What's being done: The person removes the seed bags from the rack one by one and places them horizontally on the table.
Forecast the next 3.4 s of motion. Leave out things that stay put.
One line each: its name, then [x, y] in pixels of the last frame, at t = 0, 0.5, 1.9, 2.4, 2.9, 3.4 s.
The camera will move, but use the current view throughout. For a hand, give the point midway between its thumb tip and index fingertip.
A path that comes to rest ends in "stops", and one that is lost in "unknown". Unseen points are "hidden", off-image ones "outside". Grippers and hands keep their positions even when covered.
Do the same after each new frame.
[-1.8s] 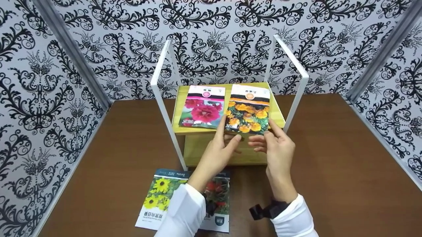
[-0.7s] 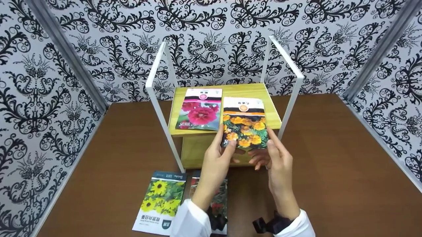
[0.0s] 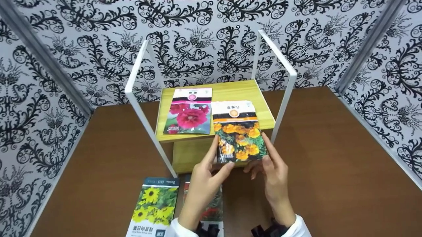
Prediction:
orange marigold seed bag: [238, 131] [239, 136] [246, 154] [248, 156] [247, 161] [249, 165]
left hand: [226, 150] [225, 155] [233, 177] [232, 181] [229, 187] [229, 184]
right hand: [266, 148] [267, 152] [276, 156] [277, 159] [277, 162] [274, 167]

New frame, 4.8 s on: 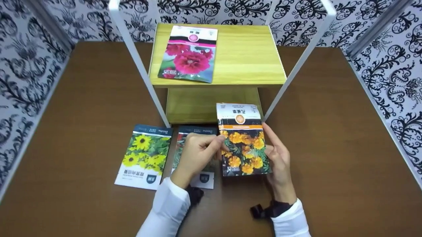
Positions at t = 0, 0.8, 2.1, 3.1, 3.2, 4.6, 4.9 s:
orange marigold seed bag: [243, 139] [249, 140] [245, 145] [244, 149] [244, 150] [242, 153] [241, 153]
left hand: [225, 148] [231, 149] [231, 153] [231, 156] [231, 157] [232, 164] [233, 165]
right hand: [267, 141] [269, 143] [264, 141] [261, 146] [261, 147] [258, 150] [258, 151]

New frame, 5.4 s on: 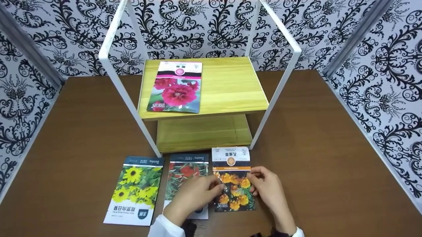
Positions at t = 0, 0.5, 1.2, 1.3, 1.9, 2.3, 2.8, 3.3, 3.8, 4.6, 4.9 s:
orange marigold seed bag: [233, 178] [233, 179] [233, 179] [234, 179] [239, 208] stops
pink hollyhock seed bag: [177, 86] [177, 86] [177, 86] [177, 86] [177, 86] [177, 86] [181, 86] [199, 89] [202, 89] [200, 99] [200, 100]
left hand: [225, 190] [225, 190] [223, 187] [223, 183] [182, 135] [170, 115] [163, 111] [185, 118] [188, 122] [183, 114] [182, 115]
right hand: [250, 175] [250, 174] [254, 172] [255, 171] [255, 161] [251, 125] [243, 107] [221, 100] [220, 101] [220, 108] [222, 109]

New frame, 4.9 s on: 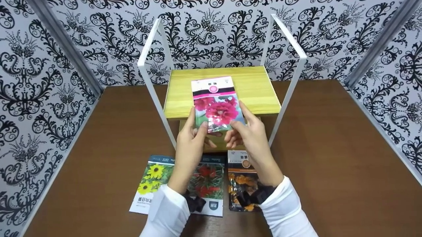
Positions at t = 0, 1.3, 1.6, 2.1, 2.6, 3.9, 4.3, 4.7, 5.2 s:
pink hollyhock seed bag: [217, 104] [222, 117] [226, 121] [232, 131] [238, 138] [255, 157] [259, 161] [259, 165] [266, 170]
left hand: [200, 115] [203, 126] [208, 135] [212, 146] [217, 148] [235, 167] [240, 170] [242, 174] [249, 180]
right hand: [236, 111] [243, 125] [248, 127] [253, 129] [262, 138] [281, 160] [283, 162] [284, 166] [290, 169]

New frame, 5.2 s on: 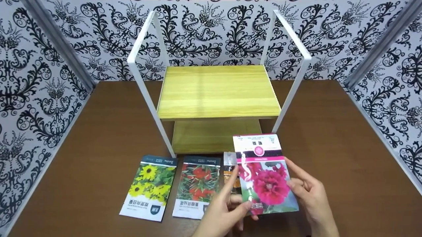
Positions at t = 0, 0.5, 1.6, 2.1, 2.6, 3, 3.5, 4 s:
pink hollyhock seed bag: [264, 173] [274, 172] [289, 181] [290, 183] [288, 185] [287, 188] stops
left hand: [245, 185] [256, 185] [274, 190] [276, 190] [273, 190] [270, 192] [270, 194] [272, 199]
right hand: [289, 173] [299, 172] [311, 181] [313, 184] [309, 186] [306, 189] stops

